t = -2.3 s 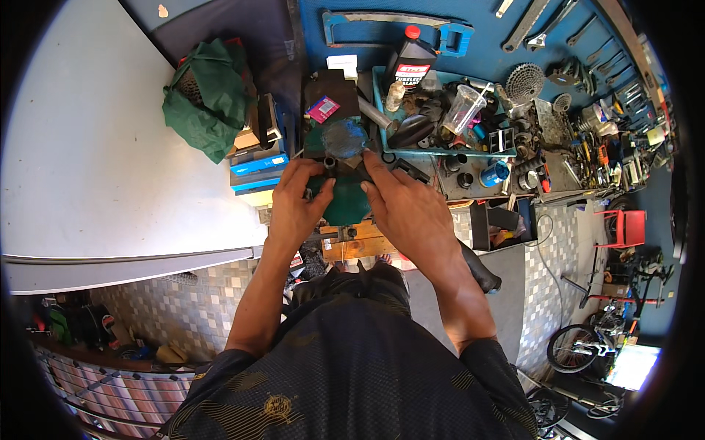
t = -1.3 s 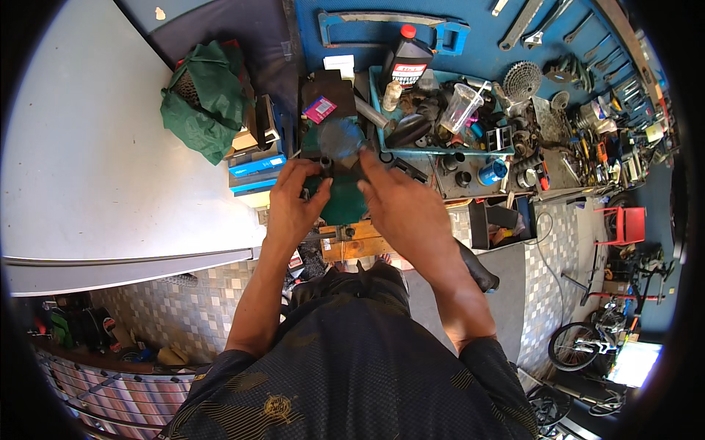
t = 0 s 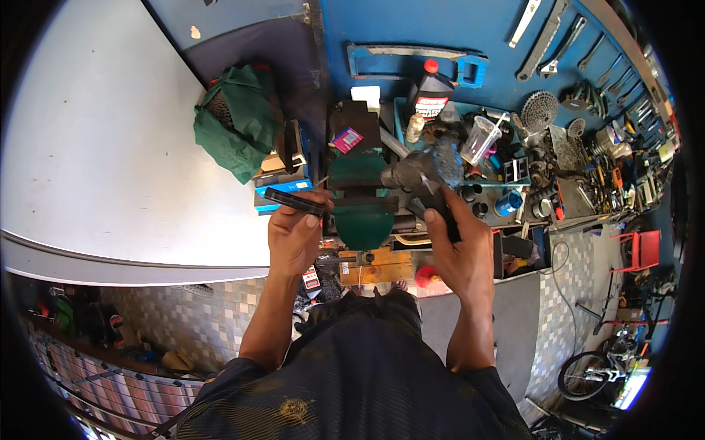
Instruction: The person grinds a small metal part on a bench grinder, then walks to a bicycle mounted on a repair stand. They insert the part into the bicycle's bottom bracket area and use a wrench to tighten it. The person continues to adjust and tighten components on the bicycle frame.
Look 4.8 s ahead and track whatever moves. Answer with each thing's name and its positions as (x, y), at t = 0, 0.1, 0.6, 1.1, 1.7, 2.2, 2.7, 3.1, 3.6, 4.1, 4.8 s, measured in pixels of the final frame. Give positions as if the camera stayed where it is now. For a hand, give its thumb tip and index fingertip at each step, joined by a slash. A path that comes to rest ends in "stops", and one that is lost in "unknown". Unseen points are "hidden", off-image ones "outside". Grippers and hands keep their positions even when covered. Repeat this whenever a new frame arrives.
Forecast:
hammer with blue-faced head and black handle: (423, 176) (423, 177) (411, 184) (409, 185) (400, 186) (380, 186) (378, 189) (375, 187) stops
black hollow metal axle: (295, 202) (291, 203) (295, 211) (295, 215) (334, 204) (345, 196) (352, 197) stops
left hand: (315, 221)/(317, 200) (299, 220)/(309, 200) (287, 226)/(302, 206) (296, 226)/(307, 211) (349, 209)/(338, 194) (351, 209)/(346, 193) (352, 212)/(344, 198) stops
right hand: (431, 214)/(443, 189) (430, 215)/(442, 194) (415, 223)/(429, 204) (412, 226)/(425, 208) (407, 222)/(417, 200) (396, 218)/(404, 196) (395, 222)/(403, 199) (391, 220)/(399, 199) stops

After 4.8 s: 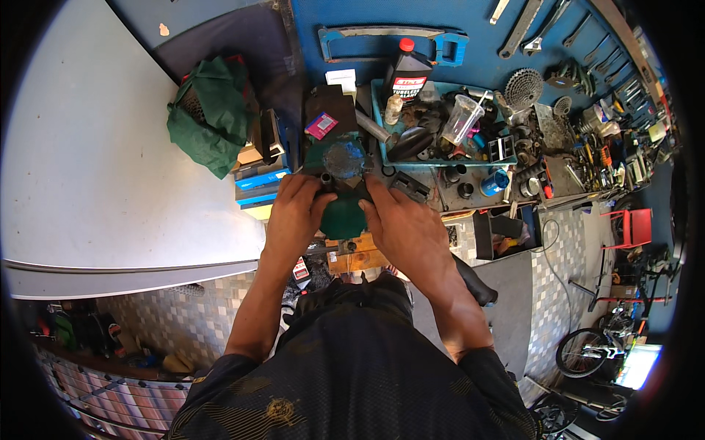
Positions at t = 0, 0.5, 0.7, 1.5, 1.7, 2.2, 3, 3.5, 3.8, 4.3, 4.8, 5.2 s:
hammer with blue-faced head and black handle: (347, 172) (345, 172) (346, 171) (347, 172) (346, 172) (349, 171) (403, 171) (397, 173) (397, 175) (393, 179) (378, 185) (382, 183)
black hollow metal axle: (326, 180) (326, 181) (326, 181) (326, 181) (326, 181) (326, 181) (277, 191) (282, 193) (270, 202) (272, 201) (306, 170) (304, 173)
right hand: (367, 205)/(376, 179) (366, 206)/(373, 175) (367, 204)/(375, 173) (369, 206)/(377, 174) (367, 206)/(376, 173) (371, 207)/(377, 176) (417, 207)/(427, 179) (411, 211)/(422, 184) (409, 212)/(419, 185) (405, 213)/(418, 188) (392, 223)/(402, 199) (394, 219)/(406, 195)

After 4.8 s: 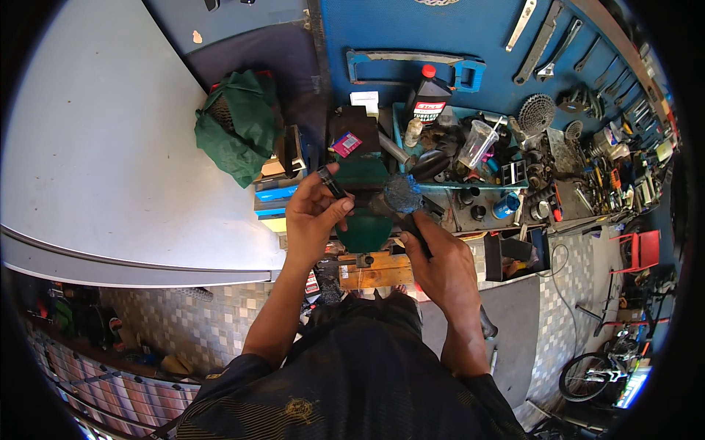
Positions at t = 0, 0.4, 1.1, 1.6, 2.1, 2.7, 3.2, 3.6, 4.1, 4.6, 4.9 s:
hammer with blue-faced head and black handle: (399, 202) (403, 200) (403, 199) (382, 201) (379, 200) (387, 195) (382, 193) (376, 188) stops
black hollow metal axle: (333, 185) (330, 187) (341, 191) (354, 195) (353, 205) (349, 193) stops
left hand: (346, 200)/(337, 177) (324, 184)/(338, 175) (351, 204)/(343, 197) (355, 209)/(344, 197) (347, 215)/(348, 198) (346, 207)/(339, 195) stops
right hand: (410, 238)/(420, 216) (413, 234)/(424, 212) (413, 233)/(423, 210) (395, 233)/(404, 209) (392, 230)/(399, 203) (401, 226)/(407, 200) (397, 224)/(403, 198) (390, 220)/(398, 193) stops

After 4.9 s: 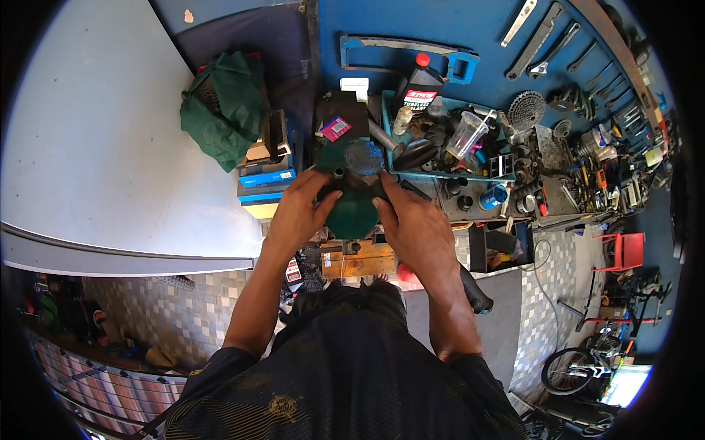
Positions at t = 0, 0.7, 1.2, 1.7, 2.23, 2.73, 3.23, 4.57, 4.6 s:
hammer with blue-faced head and black handle: (366, 168) (364, 169) (371, 162) (370, 160) (360, 168) (375, 170) (424, 191) (403, 294) (406, 295)
black hollow metal axle: (338, 176) (337, 177) (336, 176) (335, 176) (335, 176) (329, 175) (290, 169) (369, 263) (379, 267)
left hand: (337, 195)/(329, 181) (337, 194)/(328, 182) (336, 194)/(327, 183) (336, 195)/(326, 184) (337, 195)/(328, 182) (331, 195)/(323, 182) (285, 190)/(306, 179) (369, 284)/(376, 284) (378, 288)/(383, 288)
right hand: (381, 203)/(387, 173) (378, 202)/(386, 173) (383, 198)/(390, 168) (385, 197)/(392, 165) (378, 203)/(385, 171) (390, 205)/(398, 176) (433, 220)/(443, 200) (402, 312)/(414, 303) (405, 313)/(418, 304)

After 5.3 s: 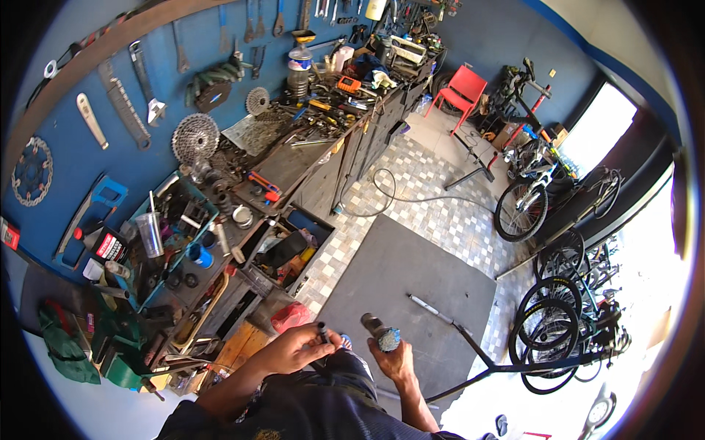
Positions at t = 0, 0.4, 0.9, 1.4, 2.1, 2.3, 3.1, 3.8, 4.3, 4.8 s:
hammer with blue-faced head and black handle: (381, 333) (436, 297) (409, 225) (384, 210) (404, 196) (404, 196) (458, 164) (470, 107) (475, 81) (465, 64)
black hollow metal axle: (323, 333) (399, 281) (343, 221) (257, 236) (307, 214) (319, 205) (417, 126) (445, 91) (458, 66) (458, 60)
left hand: (332, 348)/(337, 343) (406, 297)/(406, 283) (346, 224)/(348, 216) (247, 242)/(248, 227) (298, 219)/(295, 209) (311, 208)/(307, 201) (419, 126)/(417, 123) (448, 89)/(446, 91) (460, 67)/(460, 66) (458, 59)/(457, 59)
right hand: (369, 342)/(379, 340) (429, 305)/(436, 306) (397, 234)/(403, 233) (376, 221)/(380, 219) (399, 207)/(401, 206) (399, 207)/(402, 205) (451, 163)/(457, 167) (464, 105)/(468, 108) (469, 79)/(468, 81) (461, 63)/(459, 65)

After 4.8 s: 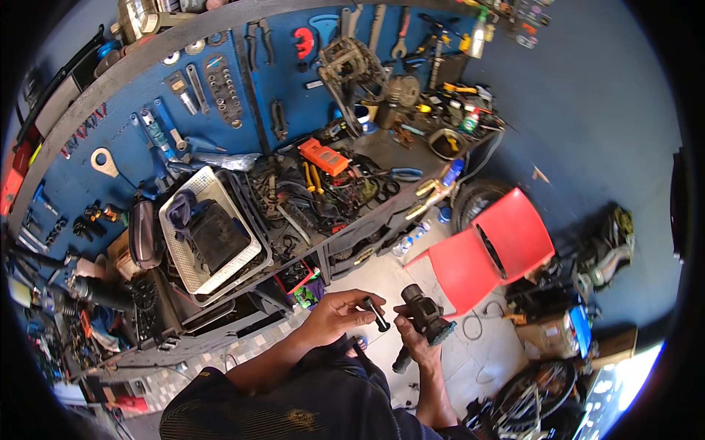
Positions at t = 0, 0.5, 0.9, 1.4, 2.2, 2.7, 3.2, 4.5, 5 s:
hammer with blue-faced head and black handle: (425, 315) (421, 242) (419, 210) (457, 196) (473, 191) (473, 184) (470, 183) (471, 161) (482, 156)
black hollow metal axle: (376, 315) (390, 240) (388, 223) (428, 205) (450, 194) (450, 186) (446, 186) (452, 162) (452, 154)
short silver metal sleeve: hidden (356, 171) (356, 171) (356, 171) (349, 177) (345, 181) (355, 166) (441, 155) (455, 157)
left hand: (372, 317)/(382, 303) (387, 241)/(388, 230) (371, 222)/(367, 208) (353, 182)/(349, 178) (344, 182)/(337, 176) (348, 182)/(343, 176) (362, 167)/(353, 157) (439, 151)/(435, 145) (459, 154)/(450, 141)
right hand: (395, 320)/(398, 310) (395, 258)/(399, 243) (400, 228)/(401, 217) (438, 209)/(439, 200) (459, 198)/(459, 189) (460, 189)/(459, 186) (457, 189)/(456, 184) (451, 166)/(454, 160) (459, 167)/(458, 159)

